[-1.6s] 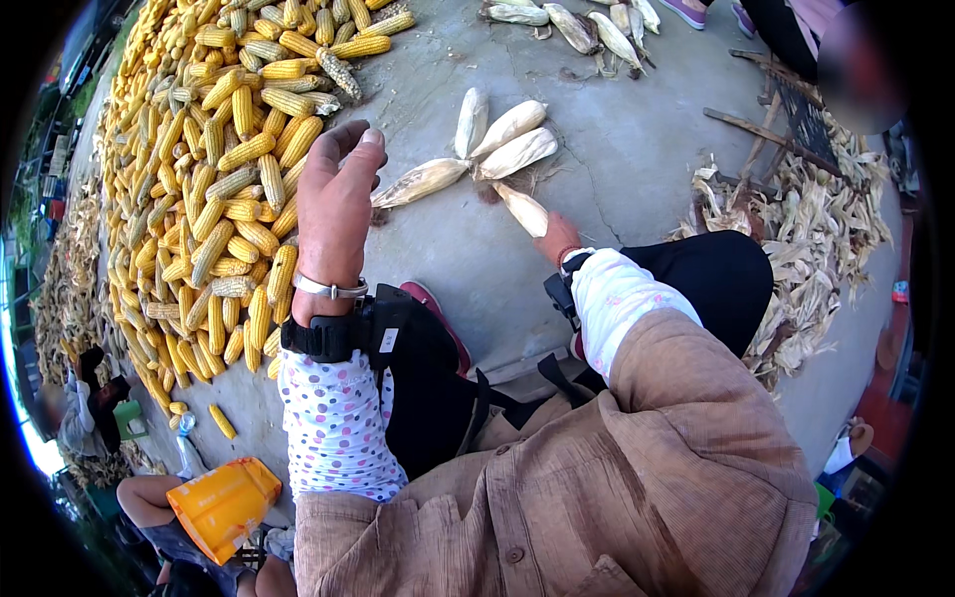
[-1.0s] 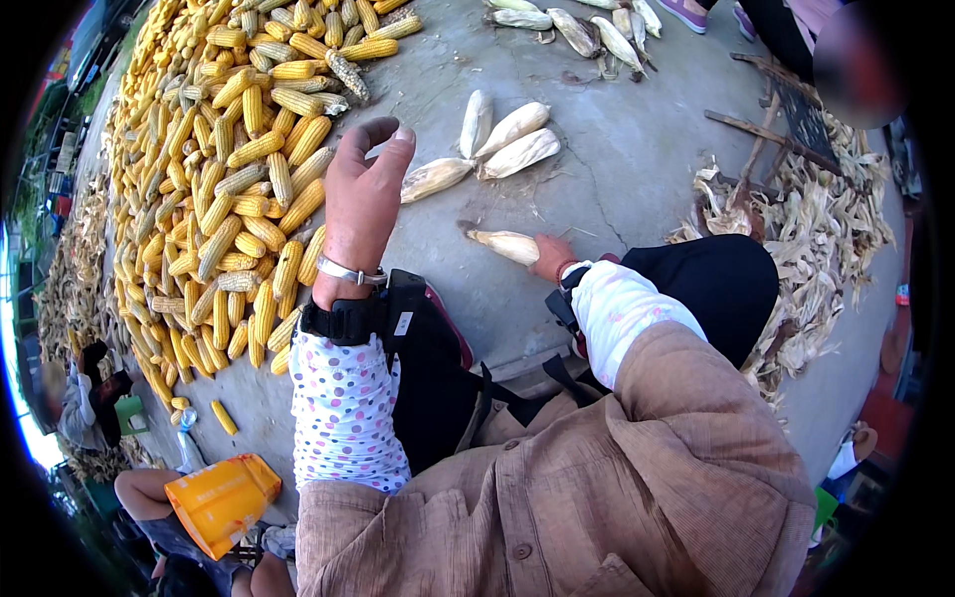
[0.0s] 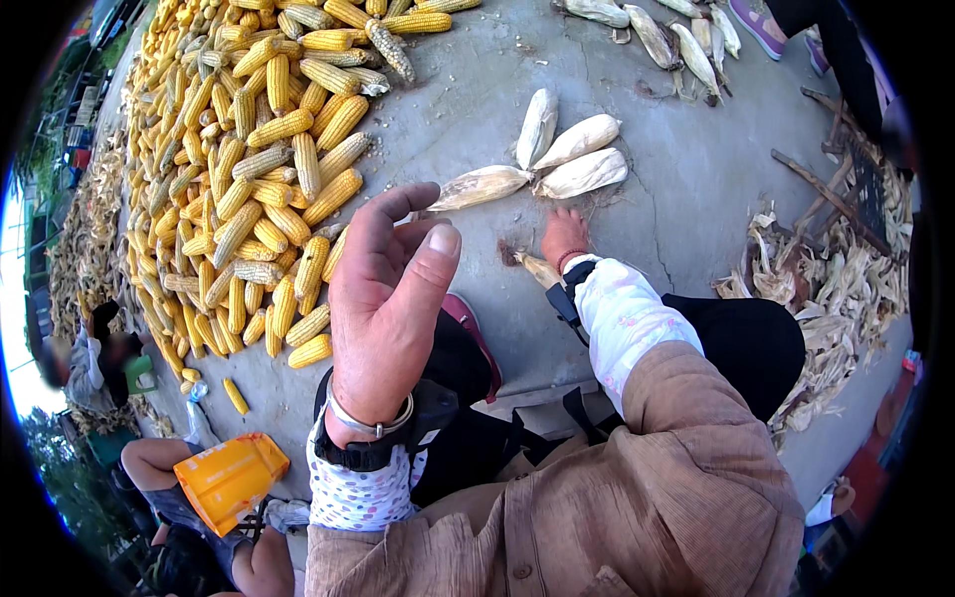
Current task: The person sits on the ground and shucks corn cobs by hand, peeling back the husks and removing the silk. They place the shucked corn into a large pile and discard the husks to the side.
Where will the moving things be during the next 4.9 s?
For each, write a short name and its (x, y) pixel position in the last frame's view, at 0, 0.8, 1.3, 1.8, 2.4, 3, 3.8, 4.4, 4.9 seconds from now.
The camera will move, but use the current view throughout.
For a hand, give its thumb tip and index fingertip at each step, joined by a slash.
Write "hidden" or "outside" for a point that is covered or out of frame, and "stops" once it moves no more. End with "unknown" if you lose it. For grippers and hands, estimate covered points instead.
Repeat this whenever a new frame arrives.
corn cob with pale husk and brown silk: (539, 270) (547, 288) (577, 285) (674, 423) (715, 343) (700, 375) (695, 350) (482, 230) (471, 234)
left hand: (451, 233)/(429, 193) (488, 209)/(462, 182) (518, 158)/(492, 148) (550, 106)/(559, 120) (578, 120)/(580, 126) (605, 145)/(597, 145) (546, 115)/(550, 112) (341, 158)/(363, 141) (336, 165)/(356, 154)
right hand: (550, 231)/(549, 216) (543, 286)/(560, 269) (544, 182)/(557, 155) (603, 190)/(608, 138) (606, 107)/(596, 103) (605, 129)/(599, 123) (625, 97)/(619, 85) (685, 346)/(679, 338) (654, 349)/(645, 344)

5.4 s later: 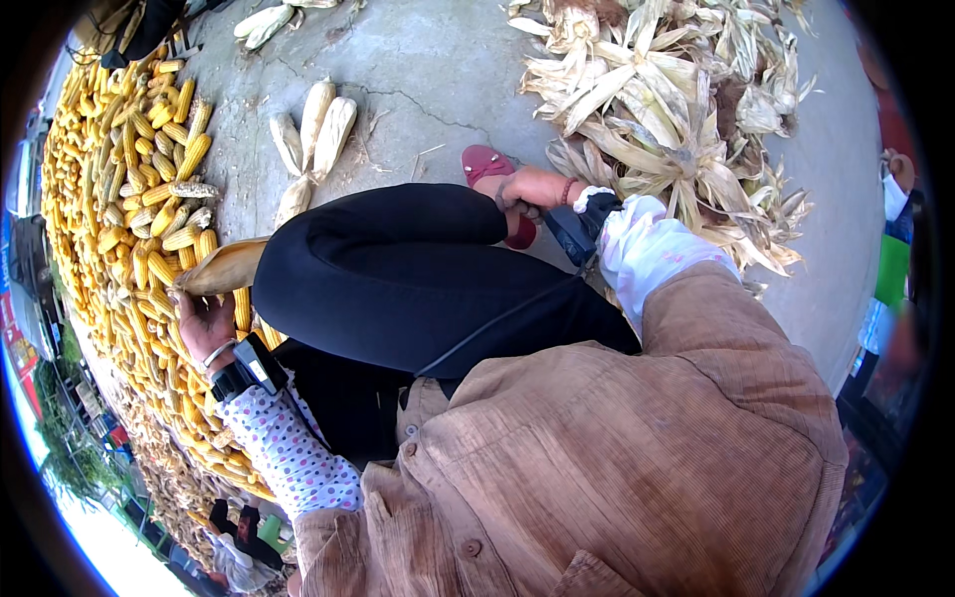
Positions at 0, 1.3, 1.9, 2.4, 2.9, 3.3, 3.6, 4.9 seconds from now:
corn cob with pale husk and brown silk: (227, 267) (226, 265) (239, 251) (237, 226) (235, 235) (234, 221) (209, 240) (218, 255)
left hand: (180, 295)/(185, 278) (181, 288)/(187, 274) (184, 270)/(185, 258) (199, 220)/(207, 214) (204, 223)/(214, 220) (186, 233)/(192, 225) (171, 278)/(171, 269) (189, 253)/(190, 244)
right hand: (503, 197)/(499, 203) (455, 178)/(453, 178) (480, 111)/(479, 108) (201, 200)/(203, 186) (205, 218)/(211, 203) (196, 183)/(205, 185) (209, 111)/(213, 112) (200, 245)/(196, 239)

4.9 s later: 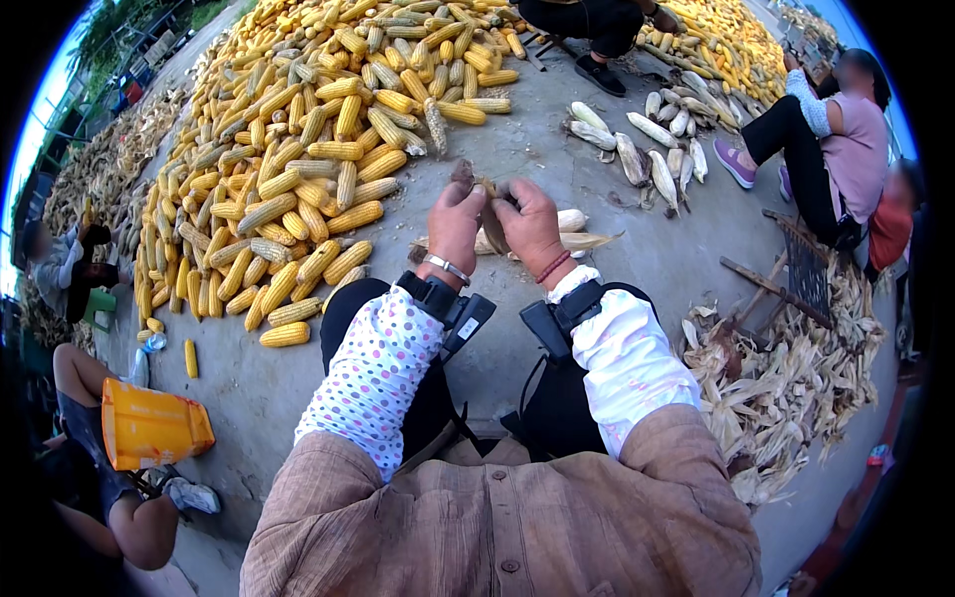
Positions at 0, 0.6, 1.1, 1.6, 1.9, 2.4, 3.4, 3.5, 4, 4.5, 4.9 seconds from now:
corn cob with pale husk and brown silk: (491, 221) (498, 223) (476, 216) (453, 194) (447, 203) (476, 212) (471, 211) (474, 211) (467, 216) (463, 212) (457, 205)
left hand: (481, 187)/(482, 183) (494, 186)/(494, 168) (451, 177)/(446, 166) (394, 171)/(391, 172) (402, 170)/(397, 170) (452, 186)/(447, 183) (425, 184)/(417, 181) (425, 184)/(417, 181) (452, 191)/(446, 185) (437, 185)/(430, 177) (420, 182)/(411, 171)
right hand: (498, 201)/(502, 195) (506, 200)/(506, 194) (524, 191)/(523, 187) (603, 173)/(603, 170) (569, 169)/(580, 160) (481, 217)/(492, 203) (581, 172)/(586, 173) (582, 171)/(587, 172) (471, 222)/(486, 194) (514, 200)/(522, 200) (558, 181)/(567, 178)

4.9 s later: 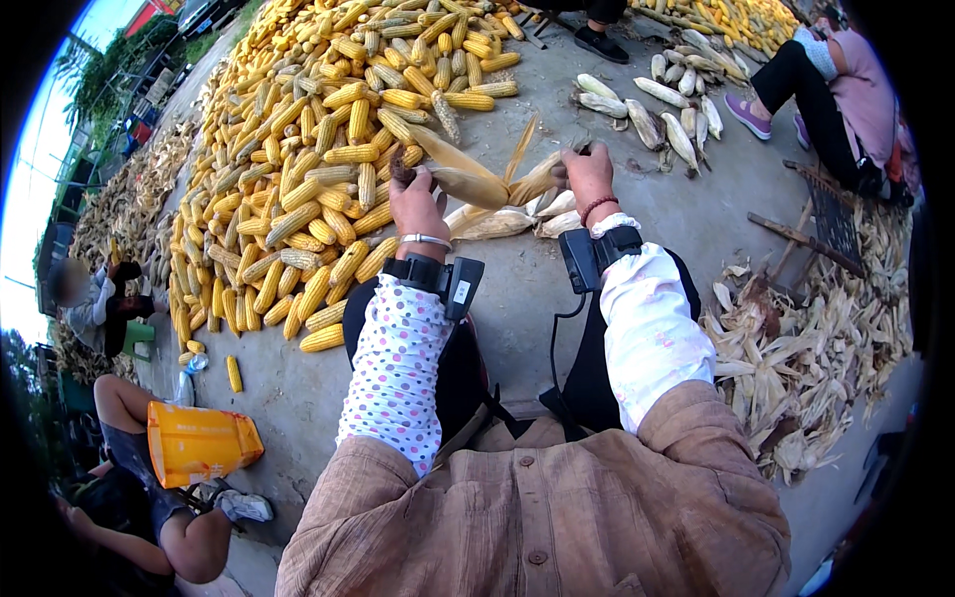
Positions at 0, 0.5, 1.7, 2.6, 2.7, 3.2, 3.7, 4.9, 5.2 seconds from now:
corn cob with pale husk and brown silk: (466, 187) (489, 211) (499, 217) (500, 184) (479, 184) (461, 194) (497, 215) (489, 190) (484, 197)
left hand: (425, 169)/(416, 161) (471, 173)/(466, 168) (497, 182)/(496, 170) (442, 167)/(446, 161) (420, 168)/(425, 160) (422, 165)/(423, 163) (478, 177)/(480, 173) (425, 176)/(429, 179) (433, 174)/(436, 178)
right hand: (563, 149)/(573, 146) (495, 187)/(495, 177) (505, 185)/(511, 180) (576, 152)/(569, 159) (593, 152)/(587, 158) (566, 143)/(568, 141) (497, 190)/(502, 182) (584, 182)/(588, 178) (570, 150)/(577, 149)

